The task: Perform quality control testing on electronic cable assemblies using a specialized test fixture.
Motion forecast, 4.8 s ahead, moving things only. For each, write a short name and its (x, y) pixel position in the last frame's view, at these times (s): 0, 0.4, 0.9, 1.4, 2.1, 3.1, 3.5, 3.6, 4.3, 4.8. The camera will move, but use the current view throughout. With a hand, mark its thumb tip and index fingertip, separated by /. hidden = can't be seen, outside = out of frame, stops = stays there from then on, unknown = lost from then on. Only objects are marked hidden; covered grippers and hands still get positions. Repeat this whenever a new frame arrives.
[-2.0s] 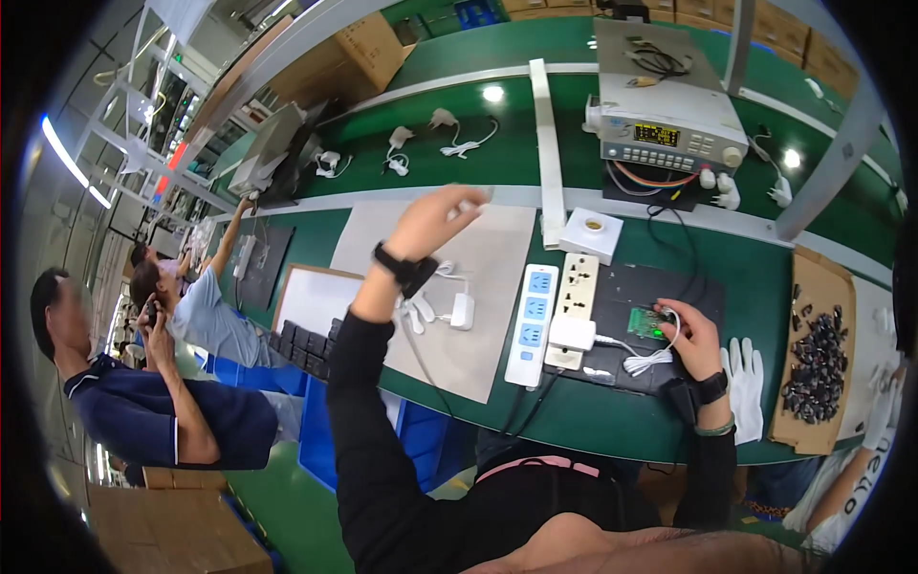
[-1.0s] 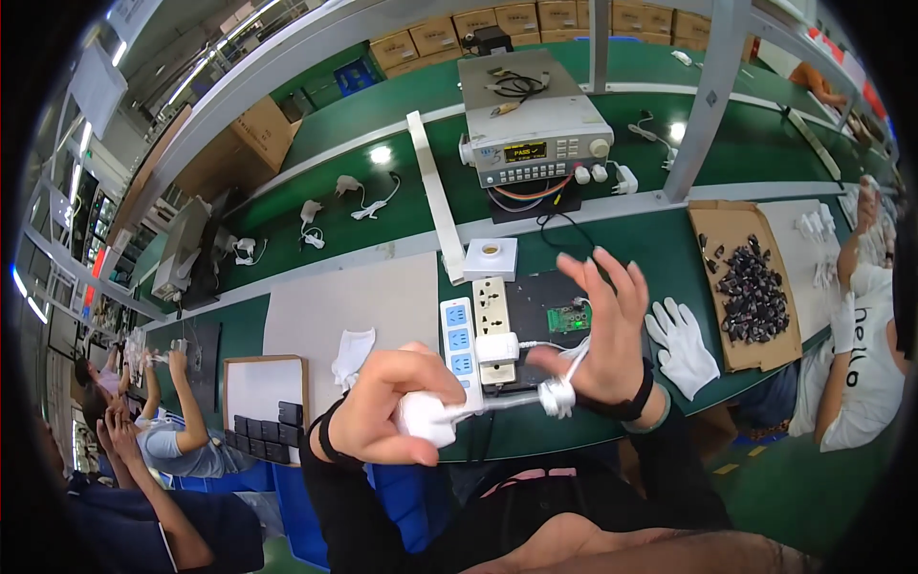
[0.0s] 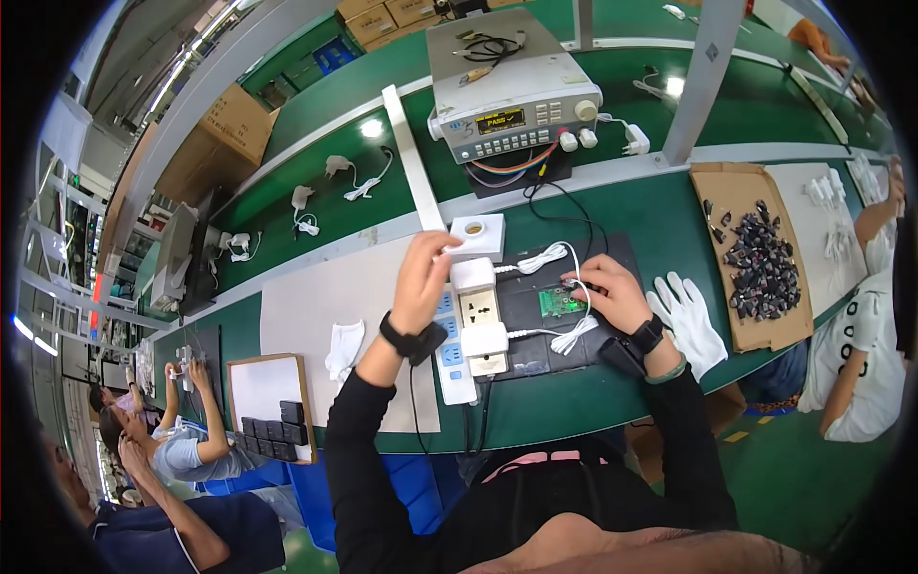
white power adapter with bundled cable: (475, 274) (475, 274) (477, 275) (476, 283) (475, 285) (473, 275) (473, 275) (473, 275) (332, 215) (408, 145)
white power adapter with bundled cable: (486, 339) (467, 333) (323, 114) hidden hidden hidden hidden hidden hidden hidden
white power adapter with bundled cable: (337, 165) (337, 165) (337, 165) (337, 165) (337, 152) (490, 336) (490, 343) (485, 340) stops
left hand: (459, 262)/(464, 247) (464, 355)/(460, 311) (332, 129)/(322, 103) (402, 158)/(406, 141) (340, 171)/(336, 159) (503, 349)/(499, 324) (508, 353)/(510, 326) (489, 339)/(493, 310) (314, 225)/(323, 191) (412, 151)/(408, 131)
right hand: (582, 291)/(571, 277) (580, 283)/(568, 262) (573, 295)/(567, 278) (573, 303)/(567, 283) (584, 300)/(582, 272) (659, 392)/(658, 387) (623, 296)/(615, 273) (587, 292)/(578, 271) (578, 291)/(569, 261) (560, 302)/(543, 272)

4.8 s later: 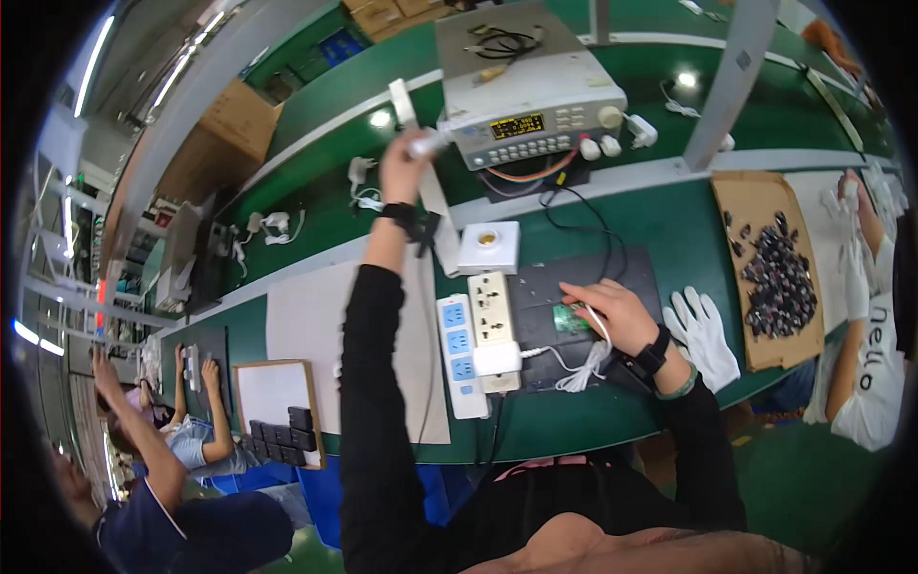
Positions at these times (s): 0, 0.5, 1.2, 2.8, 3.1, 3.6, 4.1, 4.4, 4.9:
white power adapter with bundled cable: (498, 359) (472, 371) (487, 351) (505, 353) (500, 354) (320, 161) (459, 158) hidden hidden
white power adapter with bundled cable: (359, 169) (363, 182) (367, 192) (499, 293) (498, 296) (496, 294) (489, 296) (500, 288) (490, 296)
white power adapter with bundled cable: (277, 222) (277, 222) (277, 222) (277, 222) (277, 222) (277, 222) (277, 222) (277, 222) (320, 191)
left hand: (430, 150)/(426, 130) (352, 168)/(355, 153) (363, 201)/(361, 184) (463, 288)/(470, 265) (498, 374)/(507, 341) (303, 173)/(314, 142) (461, 171)/(451, 151) (398, 170)/(395, 156) (335, 187)/(317, 180)
right hand: (580, 317)/(564, 286) (558, 326)/(538, 301) (586, 312)/(572, 280) (600, 310)/(593, 293) (604, 300)/(595, 277) (593, 304)/(582, 285) (593, 317)/(580, 301) (603, 319)/(592, 303) (592, 324)/(581, 307)

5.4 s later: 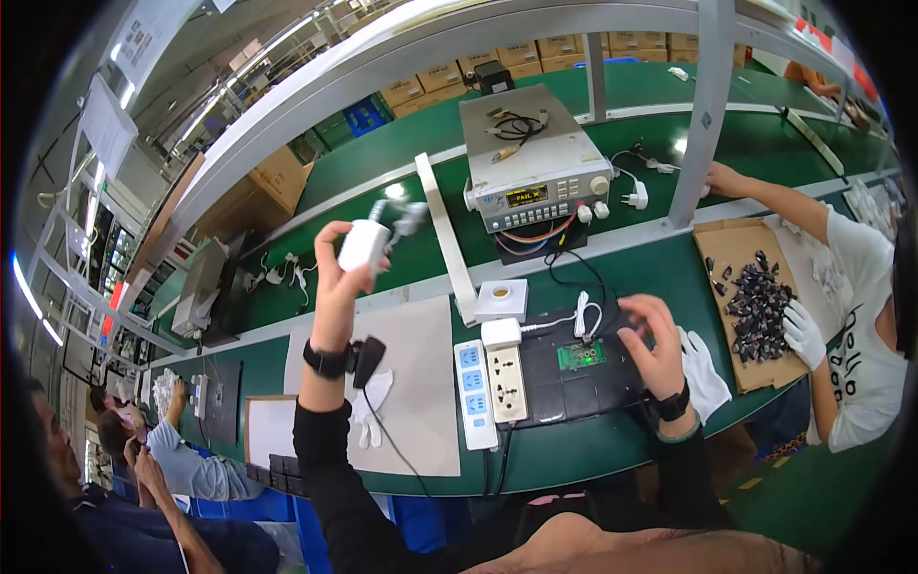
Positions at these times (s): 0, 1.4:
white power adapter with bundled cable: (363, 247) (496, 408)
left hand: (366, 261)/(347, 227) (489, 406)/(496, 372)

